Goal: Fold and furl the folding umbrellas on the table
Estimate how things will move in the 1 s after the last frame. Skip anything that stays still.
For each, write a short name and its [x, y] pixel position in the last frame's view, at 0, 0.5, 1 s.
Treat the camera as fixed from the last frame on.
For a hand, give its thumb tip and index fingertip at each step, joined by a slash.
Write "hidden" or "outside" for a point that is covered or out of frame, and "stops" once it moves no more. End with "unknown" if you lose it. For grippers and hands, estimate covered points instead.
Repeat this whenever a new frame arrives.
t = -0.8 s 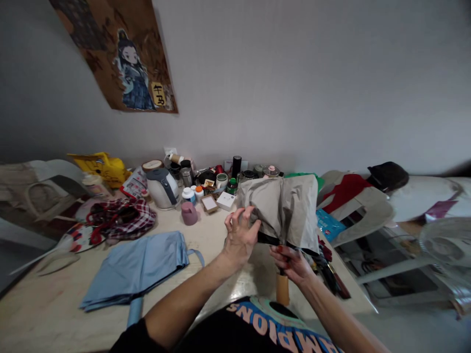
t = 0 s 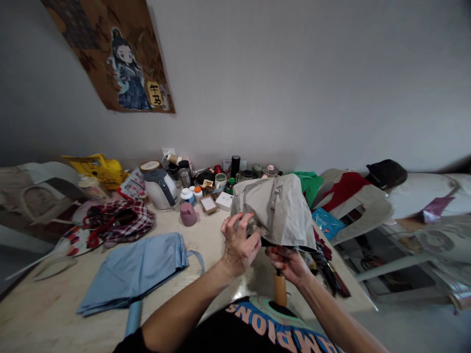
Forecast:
left hand: [256, 235]/[259, 234] [233, 217]/[228, 214] [238, 201]/[235, 208]
right hand: [277, 250]/[277, 249] [283, 250]/[283, 252] [289, 256]/[288, 257]

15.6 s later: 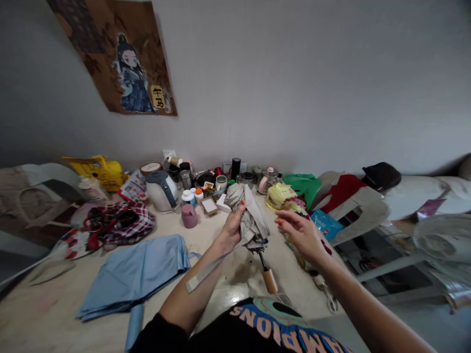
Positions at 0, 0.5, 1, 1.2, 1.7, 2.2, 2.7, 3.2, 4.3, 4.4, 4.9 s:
beige folding umbrella: [252, 222] [269, 222] [273, 215] [271, 215] [271, 223] [268, 218] [265, 220] [264, 224] [271, 220] stops
left hand: [245, 204]/[247, 202] [266, 209]/[270, 209] [267, 244]/[255, 229] [265, 227]/[260, 228] [261, 214]/[258, 220] [267, 244]/[260, 254] [248, 236]/[241, 232] [230, 203]/[230, 207] [269, 237]/[261, 241] [270, 239]/[261, 244] [246, 230]/[241, 236]

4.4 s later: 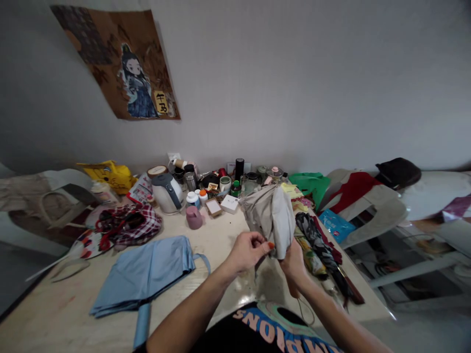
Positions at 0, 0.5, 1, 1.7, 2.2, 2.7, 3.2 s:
beige folding umbrella: [274, 223] [276, 220] [264, 226] [255, 233] [252, 231] [248, 226] [249, 225]
left hand: [272, 242]/[263, 248] [247, 233]/[243, 239] [257, 214]/[257, 210] [250, 227]/[259, 220] [243, 230]/[259, 223] [252, 215]/[256, 216] [253, 215]/[256, 216]
right hand: [277, 246]/[276, 235] [277, 242]/[278, 231] [266, 244]/[269, 230] [261, 272]/[258, 256] unknown

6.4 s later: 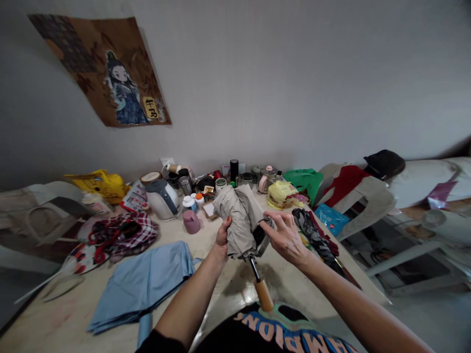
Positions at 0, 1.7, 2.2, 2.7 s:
right hand: [272, 227]/[260, 224] [276, 232]/[262, 232] [281, 234]/[269, 229] [300, 214]/[279, 220]

